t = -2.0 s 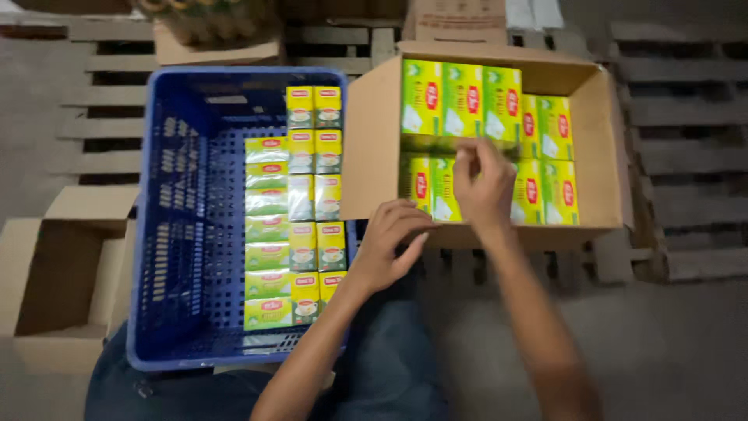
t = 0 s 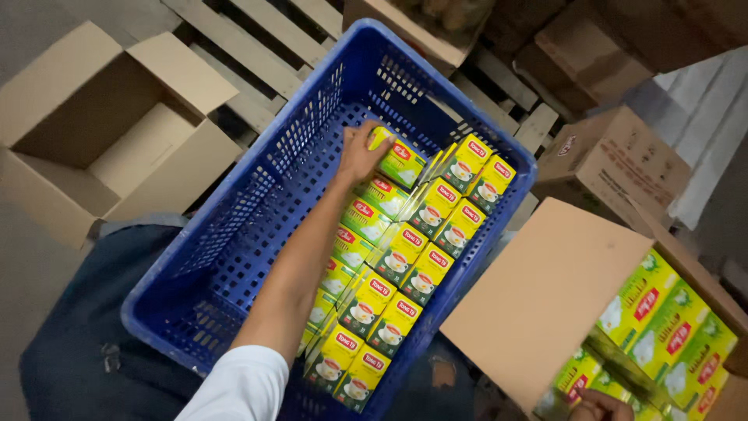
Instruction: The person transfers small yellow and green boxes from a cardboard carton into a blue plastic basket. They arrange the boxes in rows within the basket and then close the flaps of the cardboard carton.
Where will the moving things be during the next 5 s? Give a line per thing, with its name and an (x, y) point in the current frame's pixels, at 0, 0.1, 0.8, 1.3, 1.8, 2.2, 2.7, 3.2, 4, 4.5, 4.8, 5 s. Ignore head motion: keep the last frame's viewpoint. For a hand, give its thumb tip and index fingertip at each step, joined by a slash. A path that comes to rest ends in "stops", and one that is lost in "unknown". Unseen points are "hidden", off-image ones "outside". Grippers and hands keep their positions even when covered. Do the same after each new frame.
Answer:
green and yellow tea box: (397, 158) (392, 151) (419, 274) (505, 407) outside (708, 417) (711, 380) (696, 353) (735, 392) (720, 380) (719, 377) (727, 387)
left hand: (397, 140)/(387, 130) (389, 137)/(380, 124) (390, 244)/(403, 228) (483, 357)/(484, 323) outside/(620, 408) outside outside outside outside stops

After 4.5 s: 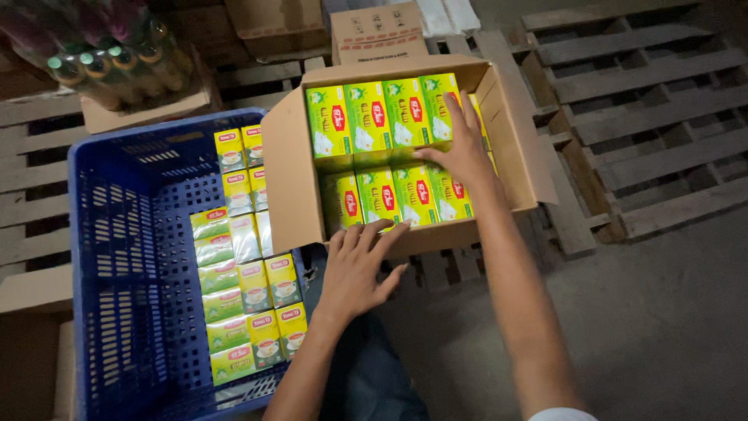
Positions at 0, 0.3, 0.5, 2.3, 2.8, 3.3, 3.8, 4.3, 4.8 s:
green and yellow tea box: (210, 222) (210, 222) (210, 222) (238, 219) (222, 215) (204, 220) (172, 269) (314, 271) (468, 190)
left hand: (403, 276)/(408, 232) (403, 276)/(409, 231) (402, 277)/(409, 233) (225, 226)/(208, 236) (218, 210)/(201, 199) (185, 222)/(182, 222) (118, 272)/(143, 248) (266, 249)/(278, 233) (385, 245)/(374, 202)
right hand: (412, 160)/(445, 97) (415, 159)/(444, 101) (438, 129)/(472, 94) unknown

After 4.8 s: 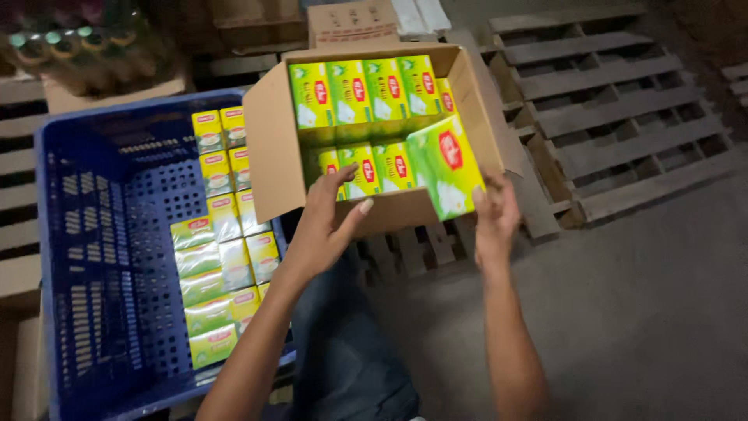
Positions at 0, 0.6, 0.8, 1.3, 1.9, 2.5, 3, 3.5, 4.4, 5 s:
green and yellow tea box: (446, 167) (463, 115) (459, 108) (456, 107) (456, 89) stops
green and yellow tea box: (193, 232) (193, 232) (193, 232) (193, 232) (193, 232) (193, 232) (193, 232) (193, 232) (193, 232) (217, 229)
left hand: (371, 211)/(360, 172) (380, 239)/(373, 202) (375, 236)/(373, 201) (373, 237)/(373, 203) (373, 236)/(373, 203) (374, 238)/(371, 205) (373, 238)/(372, 206) (375, 243)/(373, 207) (190, 276)/(174, 266) (205, 227)/(193, 232)
right hand: (479, 194)/(486, 178) (453, 143)/(481, 124) (445, 137)/(468, 117) (439, 140)/(456, 122) (442, 156)/(452, 113) (428, 167)/(433, 155) (443, 162)/(439, 142) (446, 153)/(438, 136) (288, 259)/(283, 254) (313, 249)/(307, 246)

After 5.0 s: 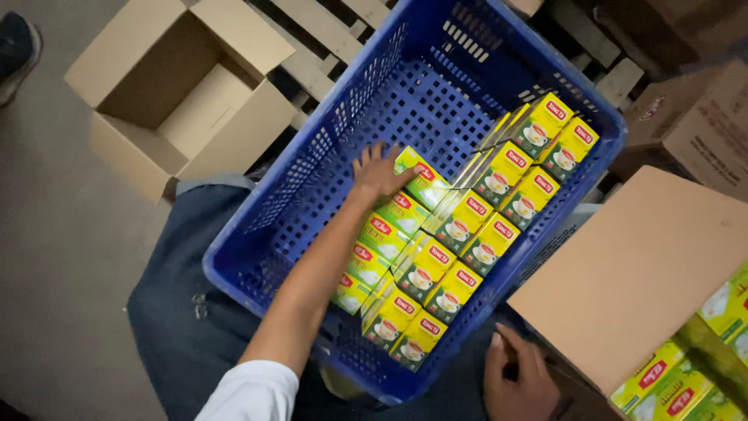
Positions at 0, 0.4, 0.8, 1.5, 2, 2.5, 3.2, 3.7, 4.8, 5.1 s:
green and yellow tea box: (422, 178) (424, 174) (410, 149) (421, 270) (469, 386) outside (688, 368) (655, 356) (664, 371) (664, 371)
left hand: (421, 173)/(400, 152) (431, 162)/(429, 142) (413, 130)/(411, 103) (453, 228)/(467, 212) (534, 359)/(524, 309) (614, 397)/(613, 341) (597, 399)/(614, 345) outside/(628, 344) (531, 361)/(550, 306) (408, 225)/(418, 207)
right hand: (501, 343)/(499, 333) (499, 342)/(500, 331) (501, 341)/(502, 329) (455, 369)/(503, 320) outside/(486, 419) outside (612, 413)/(674, 350) (617, 370)/(632, 321) (661, 366)/(636, 350) (694, 376)/(670, 371)

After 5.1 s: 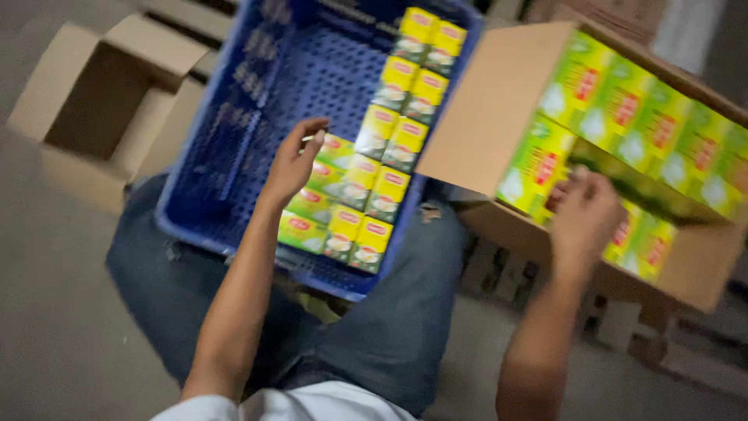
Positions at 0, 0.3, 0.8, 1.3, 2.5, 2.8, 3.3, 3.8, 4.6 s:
green and yellow tea box: (333, 152) (333, 152) (323, 157) (315, 147) (353, 179) (407, 227) (487, 239) (651, 209) (588, 179)
left hand: (324, 142)/(329, 127) (281, 149)/(279, 143) (317, 150)/(297, 147) (323, 144)/(314, 121) (348, 141)/(347, 107) (425, 175)/(415, 138) (471, 179)/(468, 148) (504, 229)/(508, 168) (492, 215)/(494, 169)
right hand: (579, 180)/(566, 187) (598, 185)/(597, 186) unknown

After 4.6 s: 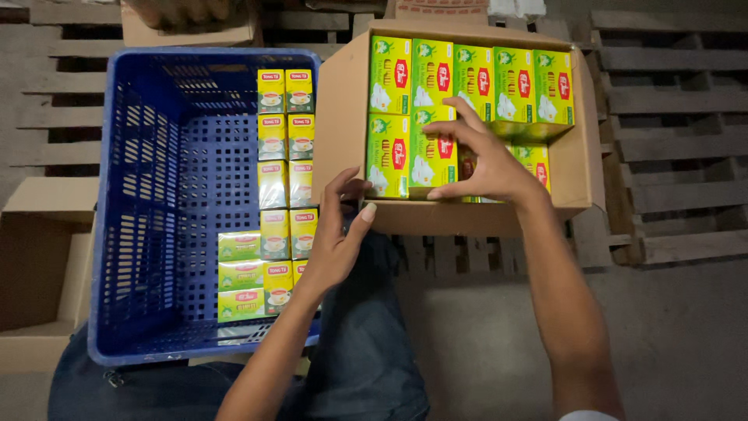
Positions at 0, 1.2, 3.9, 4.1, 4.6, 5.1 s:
green and yellow tea box: (434, 149) (432, 157) (437, 164) stops
green and yellow tea box: (240, 247) (240, 247) (237, 238) (220, 238) (212, 264) (286, 273)
left hand: (372, 215)/(358, 176) (396, 236)/(385, 196) (251, 231)/(213, 225) (215, 228)/(187, 229) (197, 244)/(194, 231) (274, 252)/(261, 208)
right hand: (433, 214)/(427, 139) (435, 178)/(451, 141) unknown

